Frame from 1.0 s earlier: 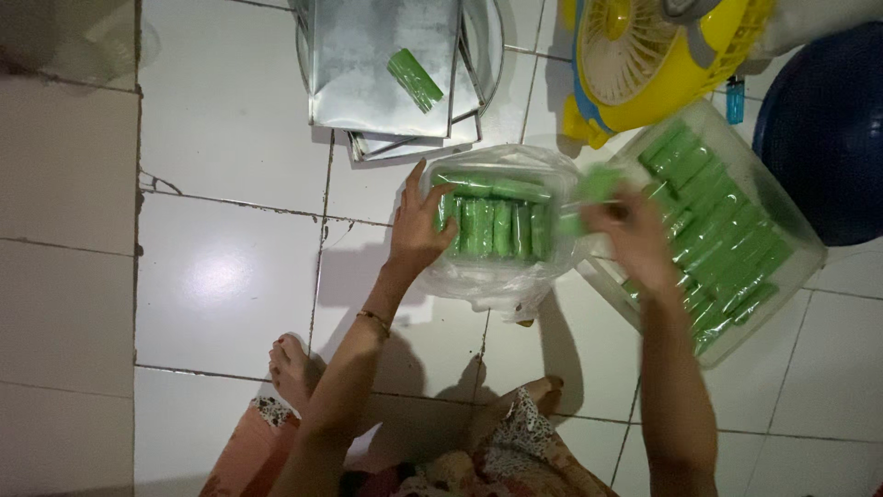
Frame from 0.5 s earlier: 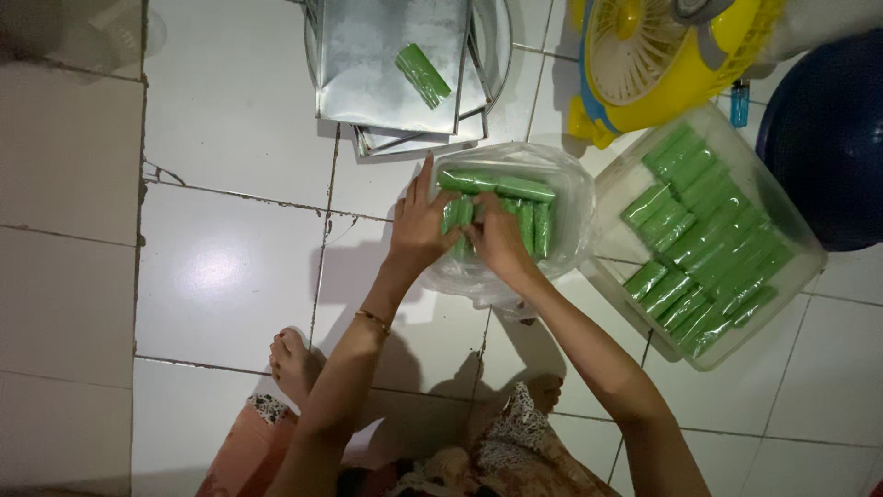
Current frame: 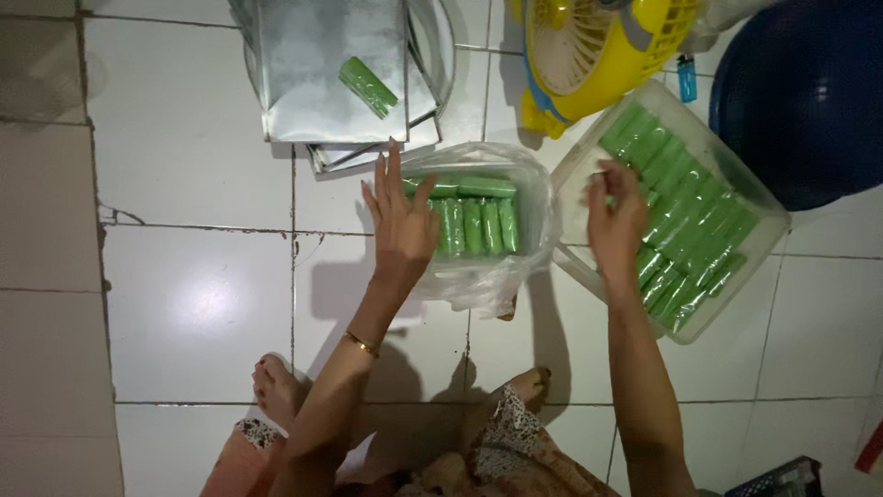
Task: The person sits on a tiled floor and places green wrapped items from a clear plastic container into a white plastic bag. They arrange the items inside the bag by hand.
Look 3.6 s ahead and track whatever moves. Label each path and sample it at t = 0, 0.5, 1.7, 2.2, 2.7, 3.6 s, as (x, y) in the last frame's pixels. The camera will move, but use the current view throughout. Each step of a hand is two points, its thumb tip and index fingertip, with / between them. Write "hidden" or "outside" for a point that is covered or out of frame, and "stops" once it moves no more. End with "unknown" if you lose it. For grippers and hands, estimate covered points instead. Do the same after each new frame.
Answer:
green wrapped roll: (606, 182) (600, 180) (465, 229) (465, 229) (465, 229) hidden
green wrapped roll: (635, 198) (635, 198) (635, 198) (617, 189) (517, 216) (482, 225)
left hand: (430, 210)/(430, 179) (410, 206)/(418, 180) (433, 218)/(457, 194) (415, 212)/(429, 185) (413, 213)/(426, 188) (449, 222)/(469, 205)
right hand: (597, 181)/(601, 171) (590, 187)/(608, 185) (580, 198)/(579, 191) (605, 197)/(613, 199) (522, 212)/(528, 189) (638, 200)/(653, 198)

